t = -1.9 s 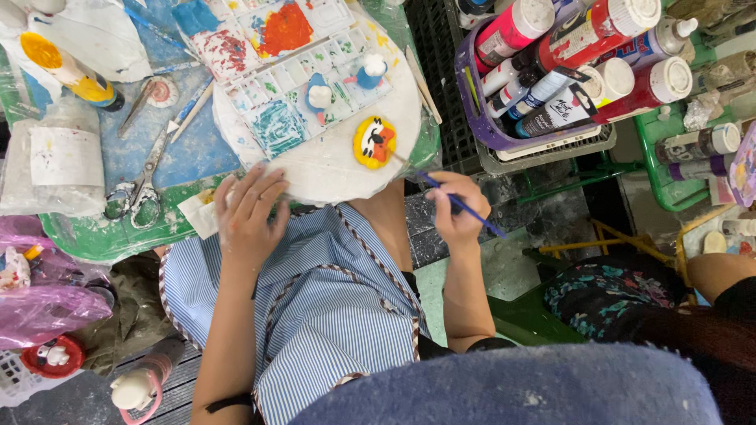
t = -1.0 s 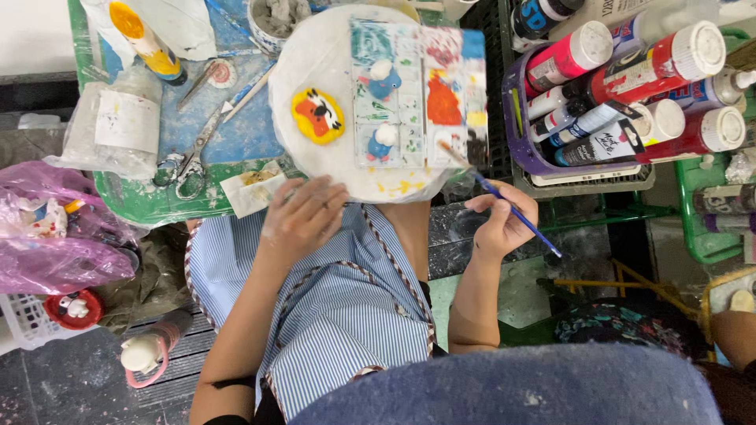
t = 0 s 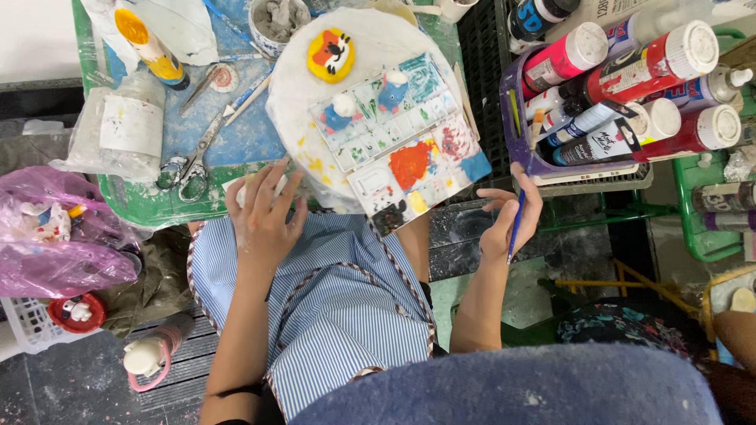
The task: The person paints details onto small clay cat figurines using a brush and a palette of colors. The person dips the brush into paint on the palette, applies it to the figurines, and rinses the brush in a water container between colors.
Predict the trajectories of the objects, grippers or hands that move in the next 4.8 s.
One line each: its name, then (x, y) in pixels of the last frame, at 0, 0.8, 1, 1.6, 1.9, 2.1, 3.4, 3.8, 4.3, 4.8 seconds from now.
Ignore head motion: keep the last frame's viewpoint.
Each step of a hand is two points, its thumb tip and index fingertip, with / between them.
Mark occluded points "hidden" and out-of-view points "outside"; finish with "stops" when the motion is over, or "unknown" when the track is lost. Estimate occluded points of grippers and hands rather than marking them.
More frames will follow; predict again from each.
blue-handled paintbrush: (523, 189) (499, 198) (492, 200) (468, 157) (472, 135) (449, 142) (473, 143) (463, 157) (462, 153) (427, 127)
left hand: (300, 199)/(298, 173) (239, 200)/(232, 200) (245, 204)/(237, 197) (232, 194)/(224, 182) (231, 193)/(223, 188) stops
right hand: (519, 201)/(524, 176) (504, 211)/(508, 198) (490, 205)/(502, 202) (472, 157)/(481, 156) (473, 126)/(481, 129) (445, 137)/(455, 135) (482, 143)/(489, 139) (472, 155)/(469, 154) (480, 148)/(475, 147) (426, 123)/(434, 120)

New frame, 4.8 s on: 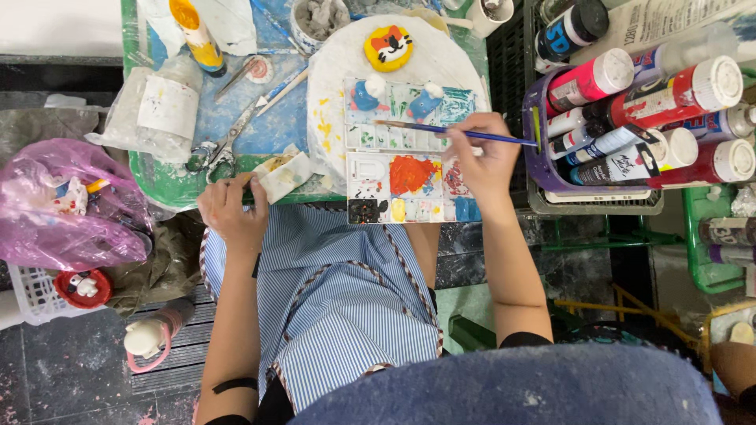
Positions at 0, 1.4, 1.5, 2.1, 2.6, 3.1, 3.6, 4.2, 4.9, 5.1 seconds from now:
blue-handled paintbrush: (456, 132) (436, 137) (422, 136) (445, 129) (459, 130) (418, 141) (421, 140) (488, 158) (485, 159) (495, 160)
right hand: (455, 128)/(463, 126) (421, 131)/(434, 130) (411, 136)/(425, 133) (435, 125)/(443, 123) (454, 127)/(463, 127) (408, 140)/(422, 138) (413, 137)/(423, 137) (494, 155)/(503, 156) (488, 159)/(493, 156) (503, 161)/(505, 158)

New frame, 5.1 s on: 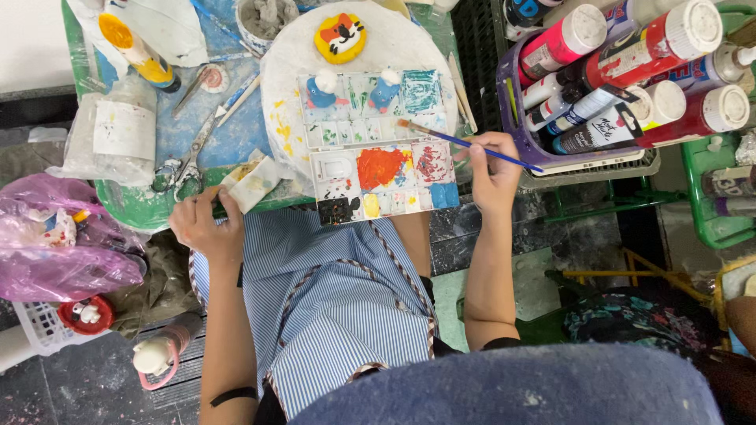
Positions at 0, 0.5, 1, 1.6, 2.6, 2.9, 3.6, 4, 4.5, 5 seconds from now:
blue-handled paintbrush: (469, 145) (500, 172) (477, 182) (454, 138) (465, 143) (504, 162) (454, 137) (482, 148) (462, 143) (463, 145)
left hand: (221, 192)/(218, 191) (276, 181)/(279, 160) (308, 204)/(307, 184) (314, 207)/(315, 187) (310, 206)/(312, 187) (269, 213)/(250, 190) (264, 209)/(253, 195) (256, 210)/(252, 198) stops
right hand: (476, 145)/(479, 141) (519, 173)/(511, 172) (475, 179)/(484, 177) (453, 136)/(458, 135) (452, 132)/(459, 131) (501, 156)/(508, 152) (450, 132)/(455, 132) (475, 143)/(481, 141) (456, 138)/(462, 138) (459, 143)/(464, 141)

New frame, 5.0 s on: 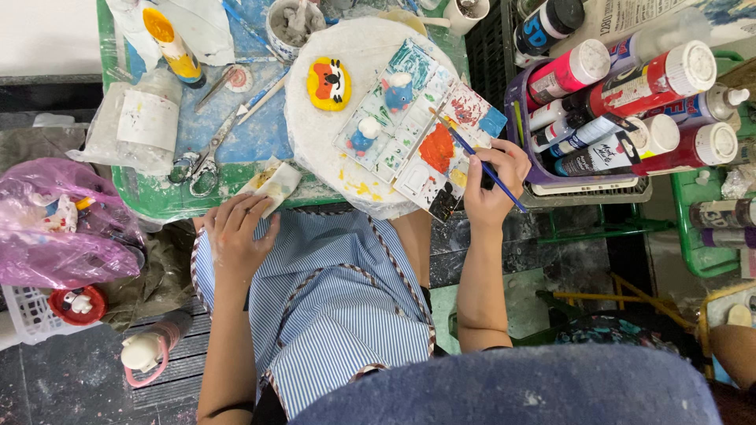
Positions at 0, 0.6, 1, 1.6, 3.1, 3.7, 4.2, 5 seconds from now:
blue-handled paintbrush: (477, 159) (462, 201) (490, 183) (453, 200) (394, 235) (388, 246) (400, 249) (435, 241)
paint-stained folded tissue: (272, 185) (304, 204) (255, 187) (269, 198) (331, 210) (323, 222) (329, 232) (246, 210)
left hand: (272, 214)/(266, 202) (286, 218)/(278, 208) (246, 199)/(226, 178) (256, 207)/(252, 199) (315, 232)/(315, 198) (295, 208)/(321, 199) (322, 223)/(324, 213) (234, 200)/(225, 187)
right hand: (474, 157)/(478, 155) (467, 207)/(478, 204) (497, 196)/(499, 189) (474, 209)/(469, 206) (405, 244)/(406, 237) (397, 250)/(398, 244) (400, 250)/(402, 245) (448, 246)/(453, 243)

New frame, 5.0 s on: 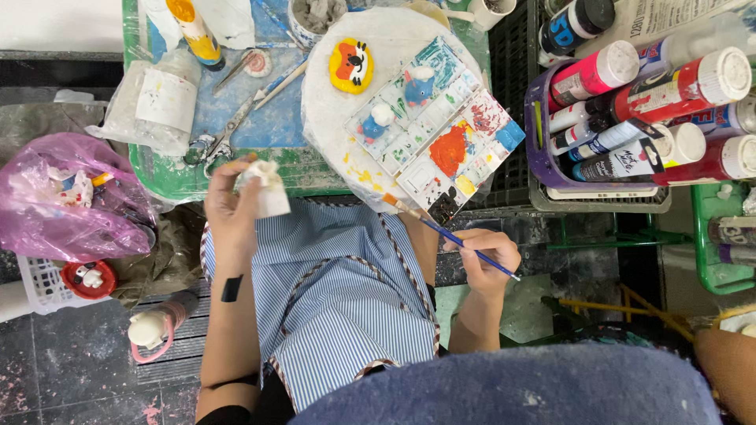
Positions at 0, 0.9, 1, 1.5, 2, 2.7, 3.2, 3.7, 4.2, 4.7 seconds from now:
blue-handled paintbrush: (451, 237) (526, 202) (525, 203) (506, 213) (500, 217) (492, 207) (491, 193) (490, 188) (489, 191) (481, 182)
paint-stained folded tissue: (266, 189) (268, 135) stops
left hand: (254, 179)/(246, 165) (334, 178)/(339, 167) (349, 190)/(351, 182) (362, 208)/(368, 198) (344, 202)/(345, 196) (349, 202)/(353, 187) stops
right hand: (464, 243)/(470, 241) (551, 222)/(537, 211) (550, 223)/(536, 210) (526, 223)/(523, 219) (525, 221)/(513, 220) (494, 206)/(496, 203) (489, 184)/(486, 186) (492, 179)/(487, 182) (491, 182)/(485, 184) (481, 172)/(476, 176)

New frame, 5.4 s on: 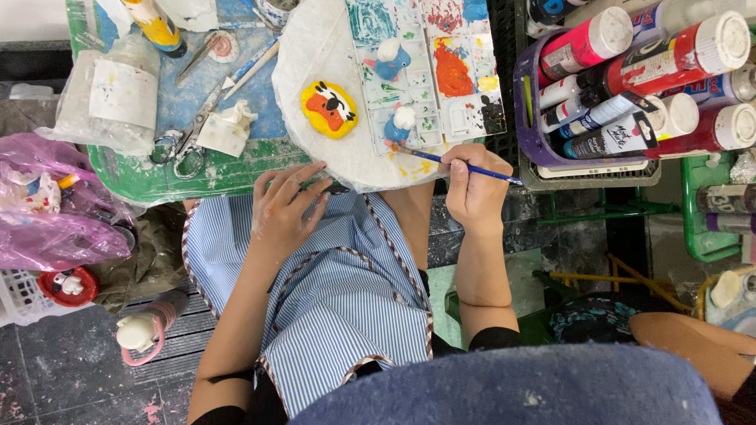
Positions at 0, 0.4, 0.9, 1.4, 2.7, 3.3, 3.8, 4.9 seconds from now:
blue-handled paintbrush: (457, 165) (460, 169) (477, 181) (564, 181) (557, 174) (549, 170) (507, 164) (505, 155)
round white turntable: (373, 85) (373, 85) (373, 85) (394, 89) (394, 106) (394, 110) (384, 110) (384, 110)
left hand: (324, 197)/(325, 183) (324, 198)/(325, 183) (323, 197)/(325, 182) (312, 190)/(310, 186) (310, 173)/(301, 173) (302, 168)/(308, 161) (235, 167)/(248, 164) (253, 155)/(251, 153)
right hand: (454, 154)/(449, 155) (456, 159)/(451, 160) (483, 172)/(472, 170) (569, 183)/(572, 187) (568, 172)/(559, 172) (563, 173)/(566, 173) (531, 170)/(534, 171) (534, 161)/(530, 158)

